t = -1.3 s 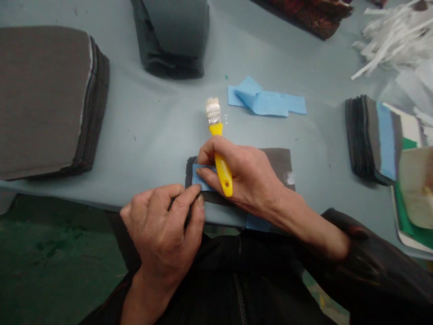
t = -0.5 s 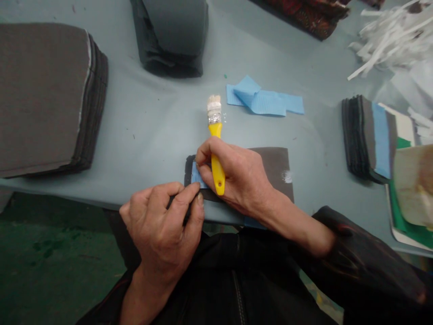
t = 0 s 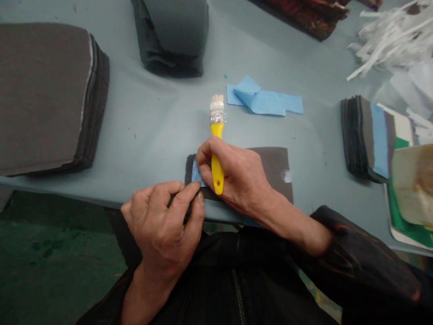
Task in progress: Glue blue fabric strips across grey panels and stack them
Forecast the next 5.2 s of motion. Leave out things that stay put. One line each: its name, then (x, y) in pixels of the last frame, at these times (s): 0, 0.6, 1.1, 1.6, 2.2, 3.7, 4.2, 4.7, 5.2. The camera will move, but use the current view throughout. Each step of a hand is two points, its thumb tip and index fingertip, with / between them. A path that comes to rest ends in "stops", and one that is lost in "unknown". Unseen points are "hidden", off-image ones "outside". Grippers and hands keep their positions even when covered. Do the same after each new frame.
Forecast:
yellow-handled glue brush: (217, 143) (218, 143) (219, 142) (219, 142) (220, 142) (219, 134) stops
left hand: (192, 194)/(196, 186) (189, 197)/(198, 186) (189, 198)/(197, 191) (189, 198)/(197, 189) (190, 198)/(197, 187) (192, 198)/(196, 189) (185, 193)/(184, 185) (186, 176)/(180, 167) (187, 176)/(182, 169)
right hand: (204, 166)/(198, 165) (204, 166)/(201, 166) (205, 166)/(201, 166) (204, 166)/(201, 166) (205, 165)/(202, 165) (202, 157)/(198, 149) stops

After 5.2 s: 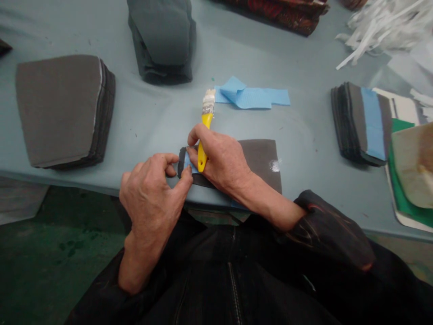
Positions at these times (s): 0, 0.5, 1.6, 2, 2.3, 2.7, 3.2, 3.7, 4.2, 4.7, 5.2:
yellow-handled glue brush: (206, 129) (205, 129) (203, 129) (204, 129) (204, 129) (204, 129) (204, 129) (225, 136) (279, 152) (293, 163) (299, 148)
blue fabric strip: (191, 164) (190, 165) (193, 169) (191, 165) (192, 165) (192, 165) (196, 168) (215, 165) (230, 168) (232, 164) (233, 163)
tapered grey panel: (246, 159) (247, 159) (247, 157) (248, 156) (247, 156) (248, 157) (249, 158) (222, 175) (230, 165) (235, 164) (234, 166)
left hand: (181, 168)/(176, 161) (178, 169)/(175, 163) (180, 156)/(172, 150) (174, 154)/(165, 147) (180, 162)/(169, 151) (177, 161)/(168, 152) (186, 164)/(188, 161) (187, 162)/(188, 158) (186, 161)/(186, 158) (190, 161)/(188, 158) (184, 163)/(186, 157)
right hand: (193, 150)/(188, 144) (193, 149)/(188, 144) (197, 153)/(186, 141) (202, 153)/(187, 140) (202, 155)/(186, 140) (202, 154)/(187, 140) (203, 153)/(186, 141) (217, 154)/(211, 142) (257, 165)/(266, 163) (274, 175)/(278, 171) (282, 158)/(282, 156)

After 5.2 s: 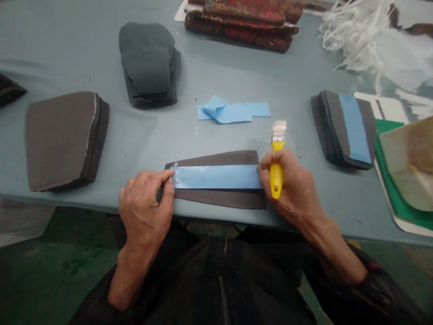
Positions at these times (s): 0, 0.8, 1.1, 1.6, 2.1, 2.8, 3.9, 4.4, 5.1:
yellow-handled glue brush: (277, 159) (273, 155) (273, 155) (271, 154) (281, 156) (289, 165) (257, 166) stops
left hand: (170, 179)/(174, 173) (175, 179)/(169, 171) (176, 178)/(170, 170) (173, 178)/(171, 172) (169, 178)/(173, 171) (171, 177)/(171, 171) (169, 179)/(174, 173) (199, 203)/(184, 171) (202, 198)/(178, 164)
right hand: (262, 170)/(263, 167) (261, 166)/(256, 168) (261, 166)/(254, 167) (259, 166)/(253, 164) (267, 170)/(263, 168) (268, 175)/(260, 173) (243, 176)/(240, 182) (244, 174)/(240, 179) (244, 172)/(241, 179)

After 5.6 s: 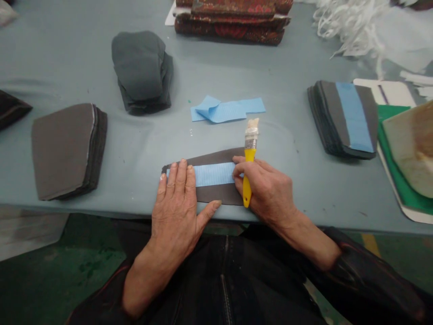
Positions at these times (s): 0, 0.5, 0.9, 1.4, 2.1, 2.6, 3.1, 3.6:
yellow-handled glue brush: (249, 162) (249, 161) (257, 161) (232, 182) (270, 179) (275, 179) (292, 179) (294, 181)
left hand: (217, 203)/(191, 168) (230, 202)/(208, 165) (234, 203)/(213, 165) (224, 199)/(215, 165) (240, 203)/(219, 164) (250, 201)/(239, 164) (256, 199)/(249, 163) (265, 205)/(258, 165)
right hand: (237, 173)/(234, 177) (237, 172)/(233, 177) (244, 170)/(240, 175) (216, 198)/(217, 193) (247, 188)/(250, 184) (252, 188)/(253, 183) (265, 183)/(266, 176) (266, 185)/(267, 179)

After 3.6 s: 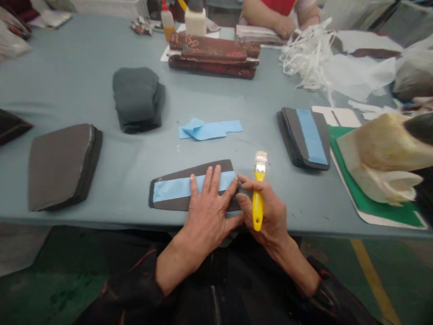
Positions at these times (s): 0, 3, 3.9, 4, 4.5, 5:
yellow-handled glue brush: (259, 190) (235, 186) (222, 190) (219, 189) (210, 188) (312, 200)
blue fabric strip: (195, 185) (197, 185) (172, 221) (171, 227) (187, 216) hidden
tapered grey panel: (195, 187) (197, 188) (174, 224) (173, 228) (187, 217) hidden
right hand: (237, 194)/(239, 189) (218, 195)/(222, 188) (214, 197)/(207, 198) (213, 198)/(205, 199) (210, 202)/(201, 195) (301, 198)/(297, 199)

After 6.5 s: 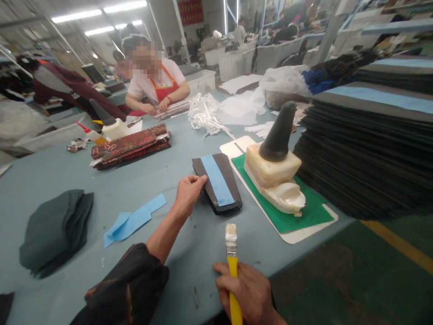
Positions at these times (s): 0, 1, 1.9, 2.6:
yellow-handled glue brush: (233, 274) (244, 263) (234, 170) (230, 178)
left hand: (205, 175)/(203, 178) (201, 211)/(201, 210) (218, 199)/(213, 195) (212, 204)/(209, 196)
right hand: (227, 278)/(217, 287) (227, 257)/(221, 261) (225, 177)/(227, 172) (220, 184)/(221, 178)

